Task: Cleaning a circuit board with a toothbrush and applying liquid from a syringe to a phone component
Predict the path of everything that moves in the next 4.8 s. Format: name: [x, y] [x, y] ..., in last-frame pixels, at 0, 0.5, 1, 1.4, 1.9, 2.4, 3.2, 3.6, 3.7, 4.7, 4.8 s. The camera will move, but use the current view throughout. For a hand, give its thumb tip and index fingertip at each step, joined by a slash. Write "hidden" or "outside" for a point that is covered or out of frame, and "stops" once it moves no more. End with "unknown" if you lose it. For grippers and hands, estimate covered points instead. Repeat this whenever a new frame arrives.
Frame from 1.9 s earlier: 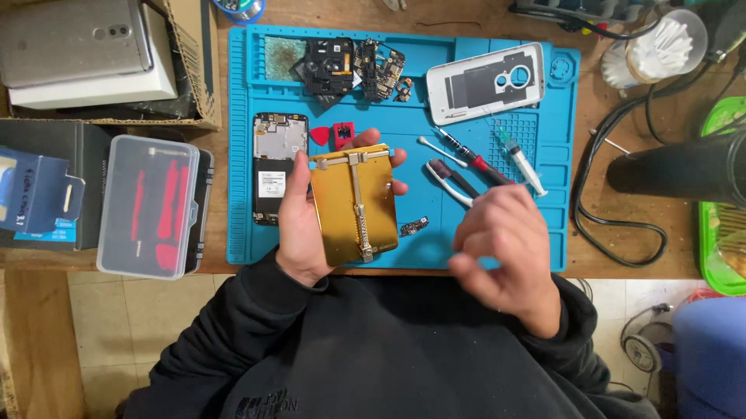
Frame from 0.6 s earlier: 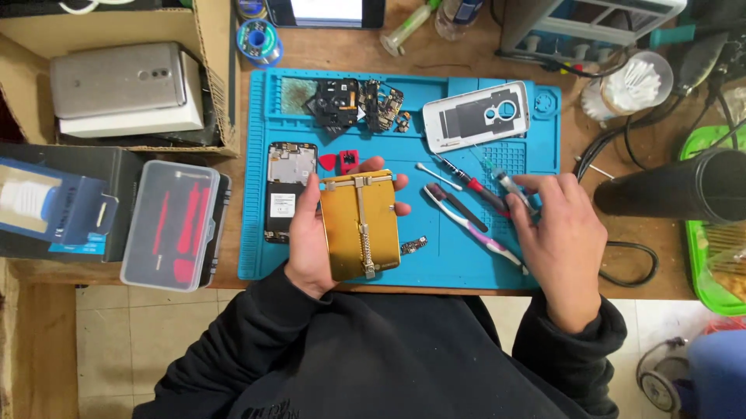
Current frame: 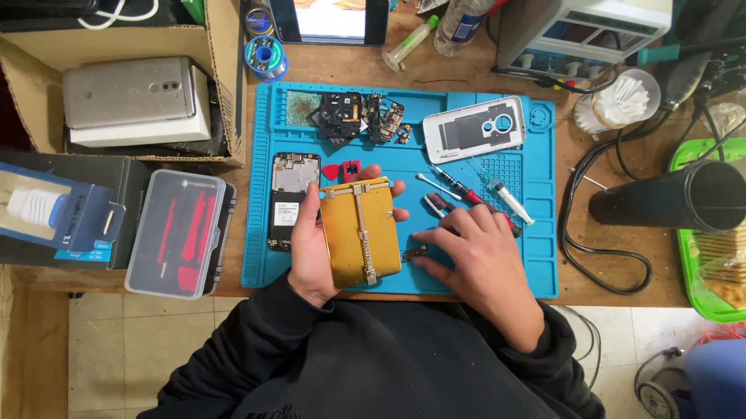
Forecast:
gold circuit board holder: [360, 232] [359, 230] [357, 230] [360, 230] [373, 234] [388, 243] [352, 227] [352, 223] [352, 225] [362, 232] [364, 233]
small black circuit board: [415, 253] [412, 250] [423, 232] [454, 226] [433, 246] [425, 279] [428, 241] [435, 236] stops
pink and white toothbrush: [439, 206] [439, 206] [439, 206] [439, 206] [439, 206] [439, 206] [439, 206] [439, 206] [472, 236] [451, 271] [457, 244]
left hand: [313, 183]/[377, 172] [312, 180]/[374, 170] [308, 181]/[372, 171] [309, 180]/[376, 172] [375, 213]/[387, 177] [391, 250]/[391, 165] [284, 181]/[363, 169] [284, 169]/[364, 166] [287, 163]/[368, 167] [310, 164]/[386, 174] [314, 166]/[388, 176]
right hand: [416, 260]/[420, 237] [413, 257]/[416, 243] [430, 234]/[434, 233] [468, 222]/[468, 217] [444, 244]/[446, 238] [437, 274]/[437, 270] [434, 240]/[439, 248] [469, 247]/[484, 239] [474, 250]/[490, 242] [474, 270]/[465, 270] [477, 249]/[476, 245]

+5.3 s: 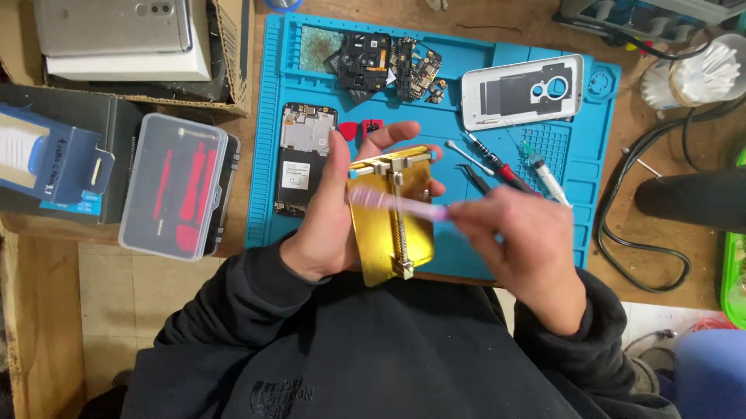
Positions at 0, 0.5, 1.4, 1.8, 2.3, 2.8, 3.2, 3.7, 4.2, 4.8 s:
gold circuit board holder: [393, 216] [383, 203] [379, 194] [382, 207] [391, 220] [392, 219] [386, 214] [398, 212] [375, 201] [382, 203]
pink and white toothbrush: [441, 213] [452, 261] [481, 233] [515, 211] [486, 263] [507, 226] [522, 204] [452, 239] [494, 232] [590, 171]
left hand: [331, 133]/[415, 130] [306, 146]/[394, 100] [300, 128]/[392, 102] [321, 110]/[410, 126] [341, 112]/[422, 141] [341, 112]/[418, 142] [333, 109]/[409, 142] [341, 126]/[409, 139] [293, 139]/[377, 129] [302, 185]/[344, 134]
right hand: [458, 228]/[455, 219] [467, 263]/[463, 255] [476, 251]/[478, 239] [524, 236]/[519, 218] [505, 253]/[494, 245] [510, 243]/[502, 231] [519, 234]/[519, 229] [464, 246]/[459, 240] [503, 240]/[506, 231] [581, 184]/[590, 175]

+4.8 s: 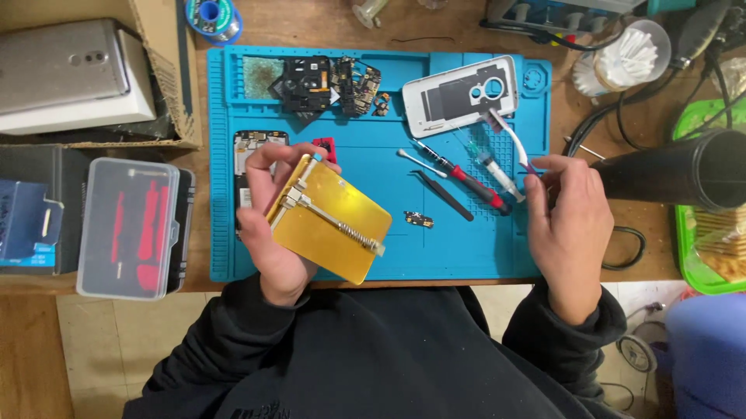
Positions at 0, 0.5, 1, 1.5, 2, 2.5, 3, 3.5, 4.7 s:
gold circuit board holder: [330, 221] [335, 219] [370, 218] [359, 204] [353, 209] [352, 201] [355, 202] [352, 201] [359, 200]
pink and white toothbrush: [528, 166] [507, 163] stops
syringe with green needle hub: [500, 177] [500, 177] [500, 177] [500, 177] [490, 174] [504, 227] [458, 229] [470, 225] [463, 223]
left hand: [243, 216]/[287, 160] [223, 253]/[276, 166] [385, 275]/[291, 153] [371, 256]/[313, 155] [369, 266]/[307, 162] [368, 253]/[311, 156] [368, 255]/[316, 156] [366, 253]/[313, 156] [374, 255]/[316, 144]
right hand: [530, 178]/[537, 169] [405, 250]/[398, 251] [432, 224]/[414, 215] [498, 177]/[506, 167] [498, 177]/[511, 171] [543, 236]/[548, 212] [494, 226]/[505, 218] [487, 224]/[512, 214] [489, 221]/[496, 209]

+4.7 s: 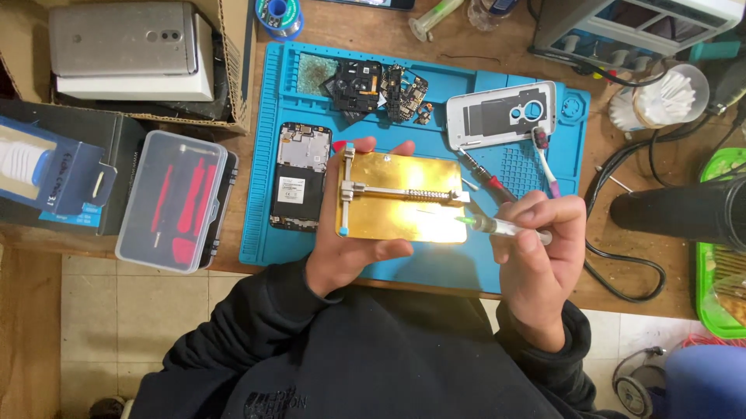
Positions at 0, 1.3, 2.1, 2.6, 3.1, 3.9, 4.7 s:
gold circuit board holder: [401, 197] [405, 206] [406, 206] [390, 201] [369, 191] [404, 207] [391, 204]
syringe with green needle hub: [505, 228] [466, 236] [509, 254] [551, 203] [545, 202] stops
left hand: [409, 251]/[366, 139] [411, 264]/[380, 158] [408, 265]/[377, 155] [376, 242]/[364, 129] [320, 176]/[393, 135] [349, 190]/[397, 151] [397, 217]/[376, 125]
right hand: [526, 231]/[532, 222] [492, 246]/[509, 236] [540, 253]/[556, 245] [550, 212]/[570, 225] [517, 214]/[536, 203] [440, 228]/[442, 248] [417, 228]/[438, 244]

